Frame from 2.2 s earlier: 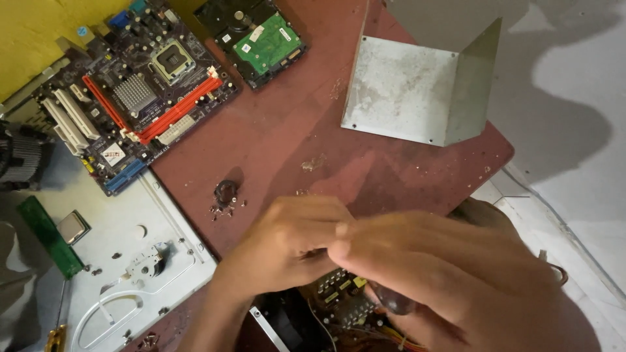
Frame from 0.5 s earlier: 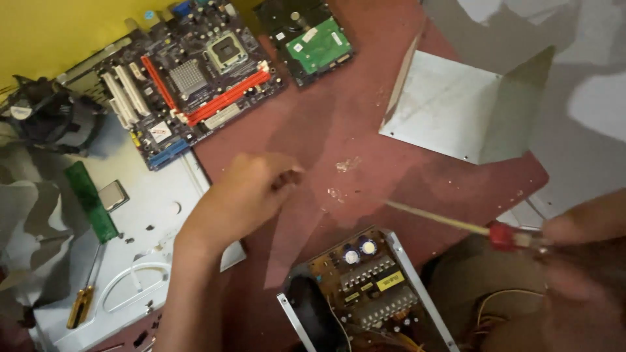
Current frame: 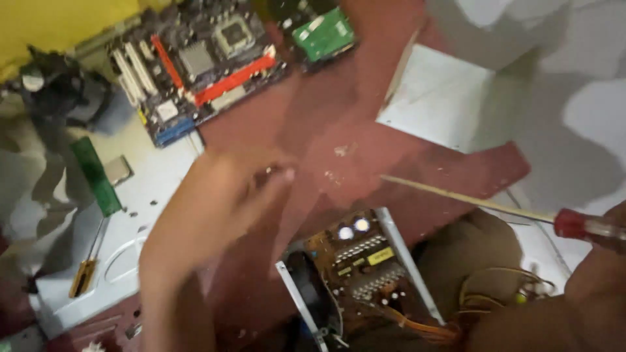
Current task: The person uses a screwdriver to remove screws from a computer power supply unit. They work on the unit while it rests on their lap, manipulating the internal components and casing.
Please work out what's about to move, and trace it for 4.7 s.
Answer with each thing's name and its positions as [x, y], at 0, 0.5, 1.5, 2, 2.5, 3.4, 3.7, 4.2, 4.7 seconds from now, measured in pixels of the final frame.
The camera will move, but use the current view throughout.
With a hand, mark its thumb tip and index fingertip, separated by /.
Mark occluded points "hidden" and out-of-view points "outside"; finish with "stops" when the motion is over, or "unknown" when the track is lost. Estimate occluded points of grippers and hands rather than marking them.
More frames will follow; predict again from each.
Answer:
red-handled screwdriver: [552, 273] outside [542, 295] [591, 224] outside outside [562, 337] [486, 215] outside
open power supply unit with coloured wires: [357, 279] [372, 313] [330, 259] [328, 243] [340, 256] [343, 272] [341, 265] [368, 274] [377, 276]
black cooling fan: [313, 291] [311, 294] [307, 298] [333, 285] [337, 297] [345, 323] [350, 312] [370, 321] hidden
left hand: [290, 175]/[304, 175] outside/[351, 305] [339, 343]/[285, 282] [368, 312]/[315, 271] [340, 322]/[326, 303] [353, 345]/[342, 308] [355, 327]/[345, 300] [373, 340]/[371, 307] [374, 345]/[371, 313]

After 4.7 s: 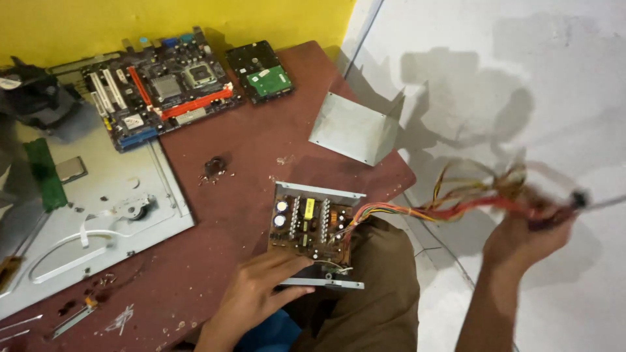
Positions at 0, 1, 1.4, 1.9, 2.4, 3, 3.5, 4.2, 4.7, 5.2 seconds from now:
red-handled screwdriver: [585, 206] [386, 308] [350, 302] [375, 306] [367, 301] [365, 297] [362, 301] [364, 302] [359, 303] [364, 302]
open power supply unit with coloured wires: [315, 233] [289, 193] [285, 194] [287, 193] [285, 195] [287, 194] [284, 198] [280, 202] [280, 201] [287, 196]
left hand: [312, 290]/[311, 264] [313, 244]/[302, 212] [311, 239]/[309, 226] [311, 233]/[309, 225] [304, 231]/[306, 227] [311, 240]/[309, 225] [295, 237]/[314, 224] [308, 215]/[272, 230] [306, 224]/[283, 246] [302, 245]/[309, 233]
right hand: [534, 192]/[544, 218] [370, 334]/[366, 339] [351, 331]/[341, 334] [403, 332]/[376, 340] [368, 333]/[372, 324] [375, 332]/[375, 314] [379, 337]/[366, 325] [365, 350]/[373, 340] [369, 346]/[355, 323] [383, 329]/[356, 333]

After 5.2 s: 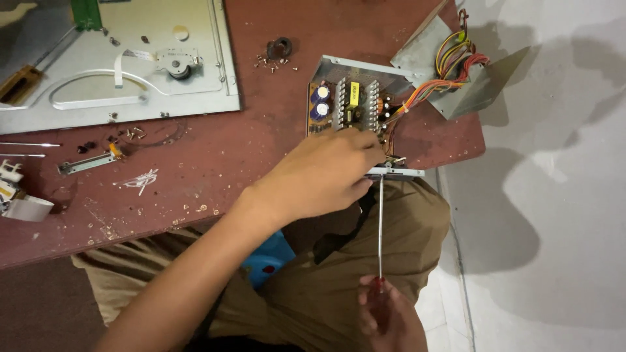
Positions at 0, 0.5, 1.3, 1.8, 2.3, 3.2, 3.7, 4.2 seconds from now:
red-handled screwdriver: [380, 256] [373, 260] [405, 279] [341, 256] [341, 256] [347, 257] [335, 251] [343, 260]
left hand: [360, 177]/[370, 167] [379, 170]/[383, 179] [330, 138]/[335, 132] [326, 164]/[339, 145] [326, 174]/[331, 157] [301, 111]/[292, 113] [322, 157]/[334, 147] [327, 176]/[335, 158]
right hand: [393, 288]/[362, 281] [377, 286]/[359, 291] [400, 315]/[401, 297] [346, 291]/[335, 290] [353, 294]/[332, 295] [355, 292]/[336, 295] [344, 287]/[322, 291] [353, 294]/[333, 304]

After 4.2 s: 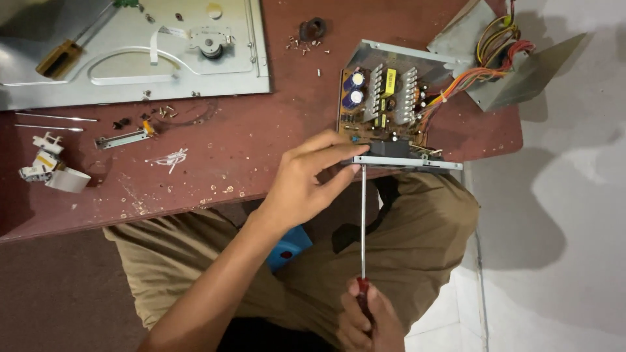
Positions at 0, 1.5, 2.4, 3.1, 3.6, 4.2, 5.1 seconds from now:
red-handled screwdriver: [363, 252] [358, 247] [364, 251] [362, 251] [365, 251] [366, 255] [367, 264]
left hand: [356, 166]/[366, 147] [356, 167]/[372, 149] [353, 168]/[368, 147] [355, 173]/[366, 152] [360, 172]/[366, 152] [365, 170]/[366, 153] [307, 124]/[309, 120]
right hand: [373, 287]/[351, 295] [355, 294]/[352, 282] [354, 295]/[358, 279] [359, 290]/[357, 283] [361, 288]/[357, 274] [357, 288]/[364, 281] [372, 297]/[375, 290]

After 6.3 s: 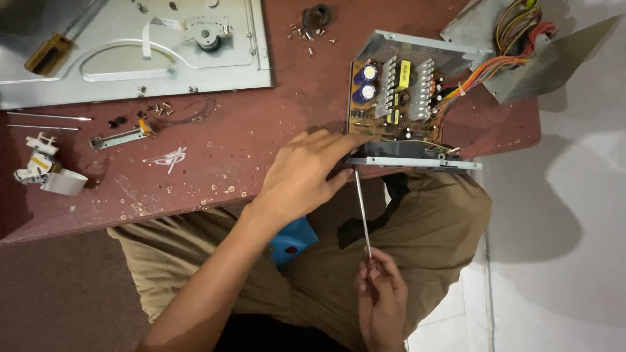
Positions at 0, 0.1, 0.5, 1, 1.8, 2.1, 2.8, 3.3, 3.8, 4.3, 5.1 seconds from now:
red-handled screwdriver: [367, 238] [368, 237] [355, 239] [355, 238] [347, 239] [354, 239] [353, 241] [349, 241] [353, 240] [356, 239] [352, 243]
left hand: [344, 171]/[365, 139] [343, 171]/[367, 138] [342, 170]/[363, 139] [342, 168]/[362, 139] [344, 167]/[363, 141] [343, 167]/[362, 142] [341, 169]/[361, 143] [343, 182]/[350, 149] [347, 168]/[340, 177] [347, 169]/[342, 175] [356, 194]/[347, 183]
right hand: [373, 268]/[367, 250] [373, 269]/[369, 252] [361, 267]/[342, 256] [352, 266]/[339, 267] [350, 268]/[328, 265] [341, 271]/[351, 268] [359, 270]/[346, 269] [349, 274]/[341, 270] [346, 276]/[351, 268] [360, 268]/[348, 265] [350, 274]/[344, 272]

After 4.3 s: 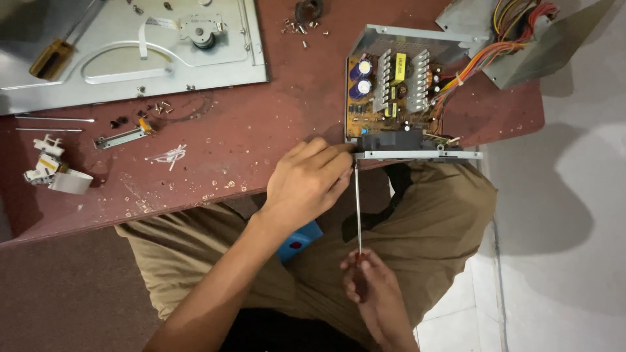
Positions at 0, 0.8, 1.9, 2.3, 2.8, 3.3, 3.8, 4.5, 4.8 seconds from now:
red-handled screwdriver: [359, 233] [355, 237] [373, 246] [375, 245] [380, 236] [416, 257] [406, 240] [397, 246] [398, 246]
open power supply unit with coloured wires: [402, 94] [404, 97] [403, 91] [407, 88] [407, 88] [414, 87] [406, 89] stops
black cooling fan: [389, 142] [389, 142] [389, 142] [389, 142] [389, 142] [404, 132] [397, 130] [397, 97] [394, 100]
left hand: [347, 162]/[342, 168] [357, 187]/[348, 177] [348, 154]/[332, 171] [325, 154]/[322, 161] [336, 104]/[329, 97] [400, 147]/[394, 124] [391, 109]/[374, 131] [432, 138]/[426, 137] [404, 151]/[456, 125]
right hand: [364, 261]/[352, 258] [354, 267]/[348, 265] [370, 278]/[366, 272] [374, 277]/[367, 271] [384, 261]/[365, 262] [414, 285]/[397, 277] [410, 272]/[392, 266] [400, 280]/[381, 283] [400, 282]/[384, 282]

